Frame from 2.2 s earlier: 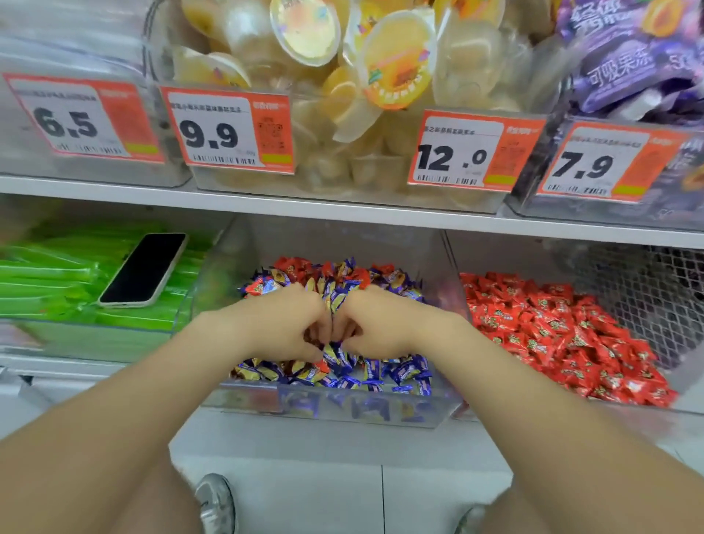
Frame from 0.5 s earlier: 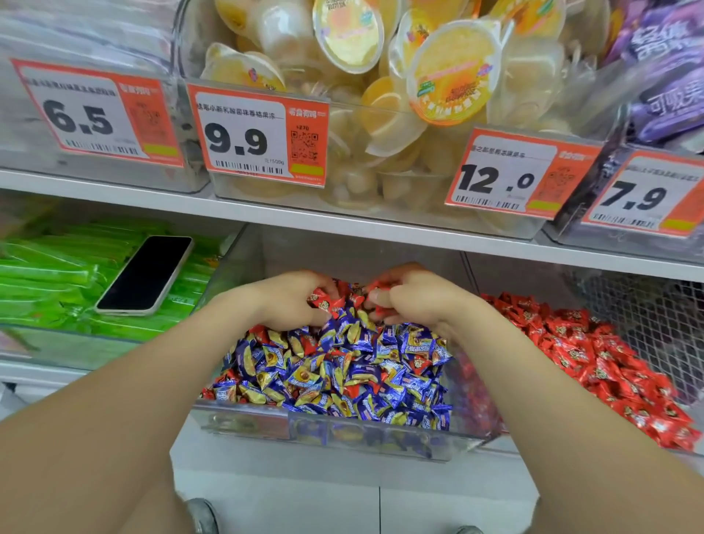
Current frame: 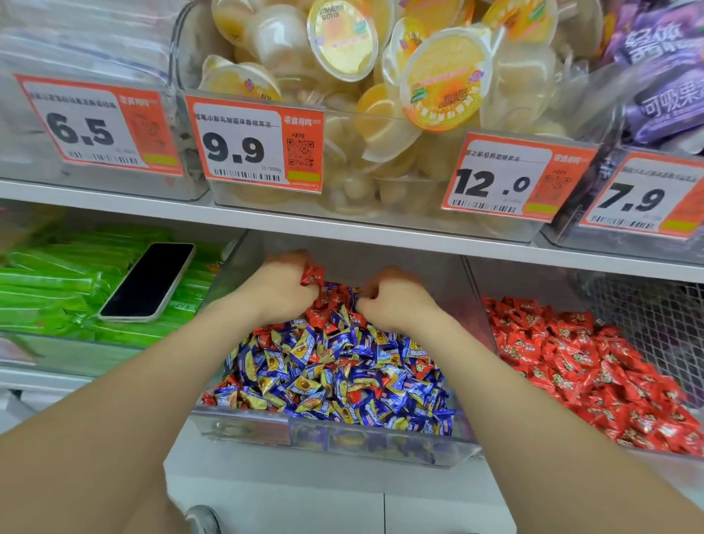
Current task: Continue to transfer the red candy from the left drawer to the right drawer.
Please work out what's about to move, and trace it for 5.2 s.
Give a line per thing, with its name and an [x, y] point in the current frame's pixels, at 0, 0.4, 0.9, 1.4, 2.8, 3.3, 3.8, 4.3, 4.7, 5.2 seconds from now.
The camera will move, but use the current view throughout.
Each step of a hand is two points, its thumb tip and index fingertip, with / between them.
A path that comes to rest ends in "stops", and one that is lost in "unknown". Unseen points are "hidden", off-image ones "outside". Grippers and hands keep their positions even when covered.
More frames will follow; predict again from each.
handful of red candies: [312, 276] [324, 314] [310, 274] [308, 294] [368, 300] [449, 311] [556, 347] hidden hidden hidden
left hand: [316, 284]/[314, 276] [329, 328]/[334, 305] [305, 281]/[309, 275] [283, 298]/[297, 298] [370, 316]/[383, 318] [443, 316]/[445, 336] [560, 379]/[582, 339] [365, 398]/[384, 356] [336, 401]/[354, 343] [306, 382]/[330, 325]
right hand: [360, 300]/[371, 314] [361, 297]/[380, 321] [338, 291]/[345, 287] [326, 320]/[336, 312] [435, 291]/[462, 327] [522, 323]/[524, 341] [594, 331]/[567, 327] [446, 355]/[415, 355] [430, 370]/[409, 351] [371, 364]/[366, 371]

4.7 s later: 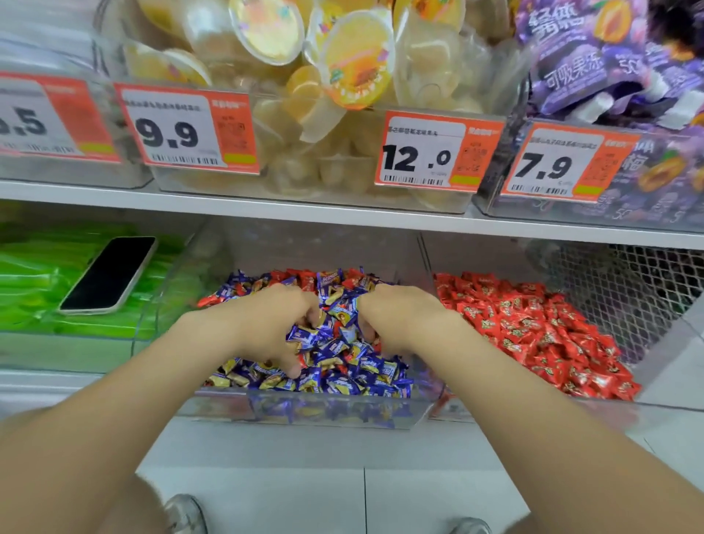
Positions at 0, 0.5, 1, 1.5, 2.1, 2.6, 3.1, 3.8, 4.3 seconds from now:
handful of red candies: hidden hidden [295, 364] [368, 290] hidden hidden hidden hidden [342, 300]
handful of red candies: hidden hidden hidden [303, 307] hidden hidden [295, 329] [309, 351] [310, 321]
left hand: [298, 377]/[316, 322] [268, 360]/[291, 306] [284, 347]/[285, 325] [297, 313]/[286, 312] [326, 344]/[325, 337] [329, 341]/[330, 335] [309, 332]/[273, 338] [320, 366]/[315, 359] [300, 318]/[319, 325]
right hand: [388, 343]/[369, 327] [329, 339]/[324, 346] [301, 375]/[308, 363] [348, 279]/[378, 315] [346, 367]/[359, 361] [376, 306]/[365, 320] [363, 352]/[350, 378] [340, 359]/[328, 332] [347, 299]/[363, 318]

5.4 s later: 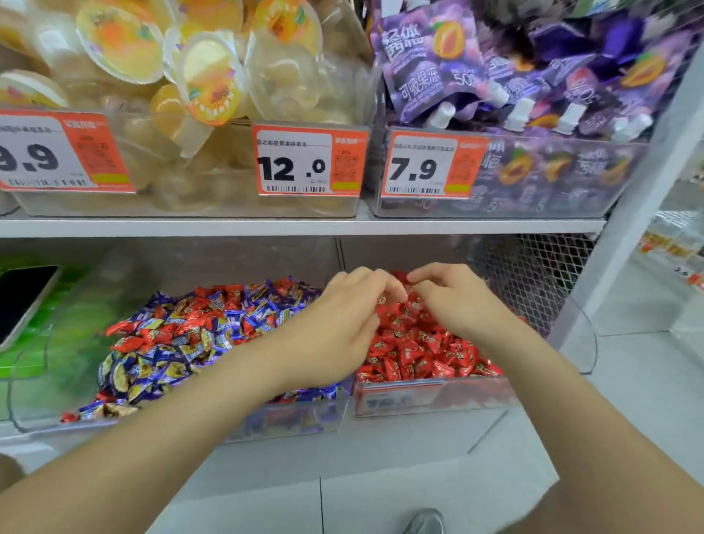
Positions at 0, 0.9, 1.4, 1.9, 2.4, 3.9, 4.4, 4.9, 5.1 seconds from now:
handful of red candies: hidden hidden [308, 325] hidden hidden [290, 303] hidden hidden hidden
left hand: [372, 314]/[403, 299] [255, 364]/[271, 350] [286, 384]/[284, 351] [264, 342]/[257, 348] [257, 357]/[270, 353] [246, 314]/[259, 321] [381, 315]/[411, 305] [391, 303]/[396, 304] [284, 323]/[275, 326]
right hand: [418, 282]/[403, 279] [281, 395]/[281, 398] [310, 325]/[295, 324] [305, 323]/[288, 340] [293, 377]/[292, 339] [275, 295]/[269, 294] [403, 365]/[385, 302] [423, 282]/[401, 278] [308, 320]/[280, 324]

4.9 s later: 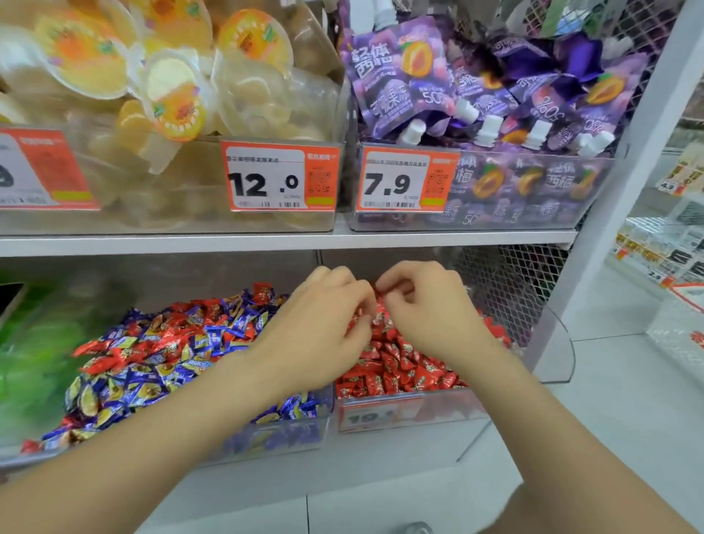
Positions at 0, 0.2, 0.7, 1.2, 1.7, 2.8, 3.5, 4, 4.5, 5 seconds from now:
handful of blue and gold candies: hidden hidden [147, 393] [200, 345] hidden hidden hidden hidden hidden hidden
handful of red candies: hidden hidden hidden hidden hidden [195, 323] [179, 325] [157, 370] [133, 419] hidden
handful of red candies: hidden hidden hidden hidden hidden [278, 319] hidden hidden [228, 332] [235, 325]
left hand: [366, 317]/[372, 318] [258, 341]/[248, 344] [105, 451]/[115, 367] [187, 405]/[190, 326] [140, 418]/[113, 408] [220, 346]/[217, 314] [194, 325]/[205, 330] [173, 378]/[135, 381] [148, 412]/[124, 413] [164, 335]/[159, 340]
right hand: [400, 295]/[378, 291] [282, 337]/[253, 342] [162, 443]/[122, 348] [207, 380]/[189, 312] [163, 440]/[146, 407] [275, 337]/[253, 303] [272, 357]/[276, 337] [273, 353]/[285, 344] [219, 338]/[239, 349] [228, 338]/[223, 306]

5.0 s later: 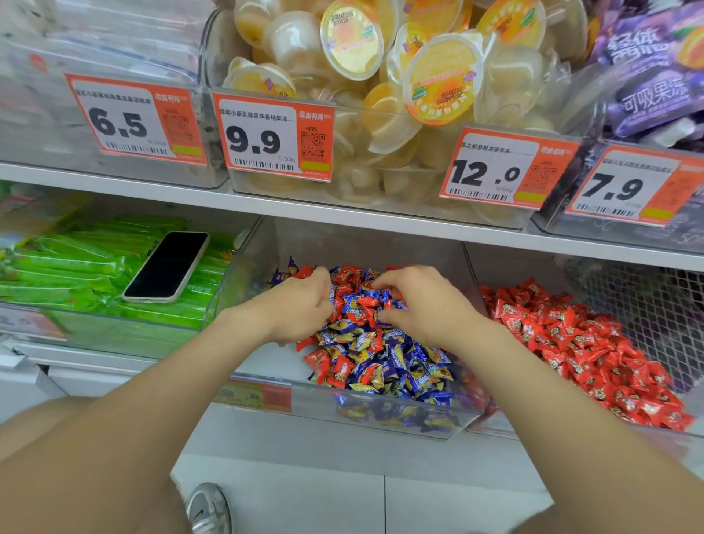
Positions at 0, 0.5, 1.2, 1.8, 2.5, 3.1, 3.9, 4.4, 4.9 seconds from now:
handful of red candies: hidden hidden hidden hidden hidden [303, 323] [312, 342] [317, 306] [356, 289]
handful of red candies: [387, 304] [387, 299] [379, 306] [376, 297] [372, 286] [396, 314] [373, 318] [386, 334] [433, 292]
left hand: [324, 300]/[320, 304] [296, 370]/[275, 362] [312, 308]/[295, 323] [318, 321]/[309, 320] [292, 326]/[287, 317] [313, 342]/[300, 330] [322, 378]/[313, 355] [348, 321]/[333, 317] [392, 291]/[388, 292]
right hand: [377, 315]/[372, 283] [381, 301]/[377, 302] [375, 310]/[383, 321] [342, 311]/[334, 292] [355, 305]/[367, 298] [371, 323]/[384, 334] [362, 327]/[395, 328] [376, 349]/[356, 345] [415, 290]/[433, 317]

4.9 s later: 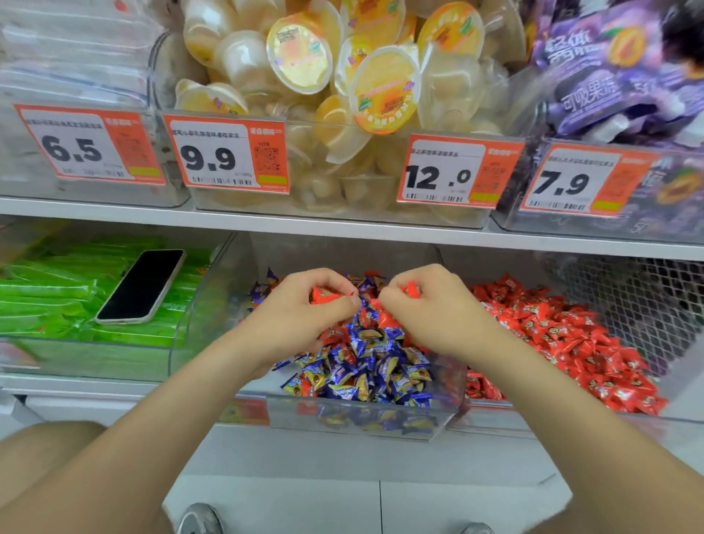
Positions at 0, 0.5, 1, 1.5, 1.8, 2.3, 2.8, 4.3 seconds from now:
handful of red candies: [327, 296] [518, 298] hidden hidden hidden hidden hidden hidden
handful of red candies: [403, 295] [552, 300] hidden hidden hidden hidden hidden hidden
handful of red candies: hidden hidden hidden hidden hidden hidden [328, 318] [338, 351]
handful of red candies: hidden hidden hidden hidden hidden hidden [379, 305] [362, 322]
left hand: [362, 297]/[359, 298] [534, 310]/[536, 293] [505, 292]/[513, 299] [351, 336]/[364, 336] [302, 376]/[318, 355] [298, 394]/[317, 358] [310, 331]/[327, 326] [344, 363]/[330, 340]
right hand: [385, 294]/[404, 319] [521, 310]/[533, 307] [476, 363]/[466, 327] [423, 324]/[400, 322] [416, 328]/[404, 319] [412, 321]/[401, 307] [381, 316]/[382, 309] [356, 329]/[364, 322]

